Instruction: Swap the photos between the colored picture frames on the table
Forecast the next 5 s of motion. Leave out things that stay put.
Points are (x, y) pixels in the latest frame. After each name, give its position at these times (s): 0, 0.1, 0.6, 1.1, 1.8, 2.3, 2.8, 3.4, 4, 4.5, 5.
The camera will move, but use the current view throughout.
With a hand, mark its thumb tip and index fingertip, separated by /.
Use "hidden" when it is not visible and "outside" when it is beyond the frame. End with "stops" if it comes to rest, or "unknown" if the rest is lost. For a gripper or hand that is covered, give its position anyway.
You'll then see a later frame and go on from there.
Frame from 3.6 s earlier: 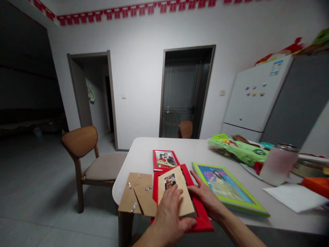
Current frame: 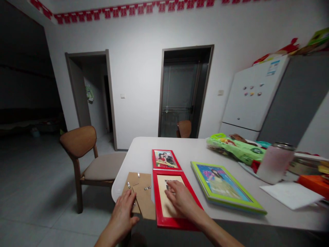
large red picture frame: (178, 198) (178, 198) (178, 198) (178, 198) (176, 197) (176, 196) (175, 198) (175, 199) (176, 196) (184, 176) (228, 175)
large brown backing board: (138, 194) (139, 194) (157, 188) (175, 195) (175, 195) (176, 193) (174, 195) (174, 197) (177, 194) hidden hidden
wedding photo with cream backing card: (176, 196) (177, 193) (177, 193) hidden hidden hidden hidden hidden hidden (187, 174) (228, 174)
left hand: (134, 219)/(136, 194) (127, 215)/(131, 193) (154, 210)/(152, 190) (175, 217)/(174, 203) (179, 231)/(170, 201) (177, 232)/(169, 202) (174, 236)/(168, 205) (174, 240)/(167, 215) (180, 236)/(178, 213) (188, 185)/(183, 179) (218, 188)/(210, 178)
right hand: (167, 191)/(165, 185) (150, 200)/(150, 191) (166, 208)/(162, 188) (188, 214)/(182, 199) (183, 194)/(183, 195) (180, 223)/(172, 218) (168, 194)/(163, 193) (168, 180)/(167, 181) (176, 172)/(174, 174) (187, 186)/(179, 186) (240, 173)/(233, 171)

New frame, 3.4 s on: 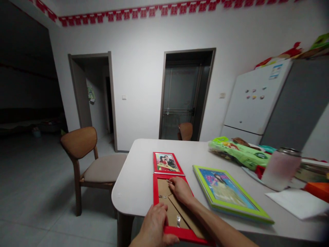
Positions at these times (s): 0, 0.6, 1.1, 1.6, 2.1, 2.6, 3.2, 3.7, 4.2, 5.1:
large red picture frame: (178, 204) (179, 202) (187, 182) (233, 181) (225, 183) (228, 185) stops
small red picture frame: (167, 163) (167, 163) (167, 163) (167, 163) (167, 163) (175, 179) (176, 174) (171, 193) (173, 200) (173, 199)
large brown backing board: (177, 202) (178, 202) hidden hidden hidden hidden hidden (171, 192) (172, 198) (171, 198)
small couple photo with yellow stripe: (167, 163) (167, 163) (167, 163) (167, 163) (167, 163) (174, 178) (173, 173) hidden hidden hidden
wedding photo with cream backing card: hidden hidden (190, 180) (232, 180) (224, 182) (228, 184) stops
left hand: outside/(170, 222) (183, 244)/(181, 219) (193, 192)/(187, 185) (222, 195)/(214, 184) (204, 186)/(196, 175) (185, 213)/(178, 188) (178, 195)/(178, 186) (161, 214)/(153, 197) (167, 232)/(167, 212) (169, 233)/(168, 208)
right hand: (170, 184)/(169, 185) (178, 176)/(177, 179) (191, 192)/(182, 191) (246, 179)/(238, 177) (239, 179)/(236, 175) (191, 197)/(186, 185) (193, 191)/(189, 180) (183, 211)/(176, 201) (180, 217)/(171, 214) (168, 181)/(167, 182)

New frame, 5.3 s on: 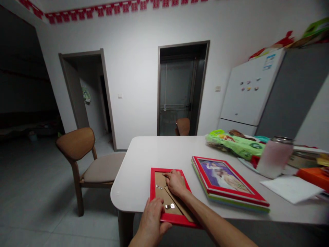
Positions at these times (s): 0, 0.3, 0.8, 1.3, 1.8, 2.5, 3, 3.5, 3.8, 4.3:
small red picture frame: (171, 194) (173, 195) (174, 195) (173, 190) (179, 197) (176, 188) (181, 181) (176, 189) (178, 193) (177, 192)
large brown backing board: (170, 193) (172, 193) (173, 193) (172, 188) (164, 183) (138, 188) (133, 188) stops
small couple photo with yellow stripe: hidden hidden hidden hidden hidden (178, 187) (191, 179) (156, 178) (155, 189) (156, 189)
left hand: (168, 227)/(166, 202) (169, 228)/(168, 205) (169, 227)/(168, 204) (171, 221)/(169, 203) (156, 186)/(153, 178) (134, 186)/(129, 179) (199, 202)/(194, 185) (151, 183)/(148, 172) (142, 196)/(140, 185) (150, 206)/(149, 188)
right hand: (167, 177)/(165, 176) (176, 184)/(170, 177) (183, 186)/(180, 190) (178, 197)/(176, 188) (174, 188)/(171, 177) (194, 189)/(194, 175) (190, 181)/(191, 165) (193, 189)/(190, 178) (194, 195)/(192, 192) (167, 187)/(164, 184)

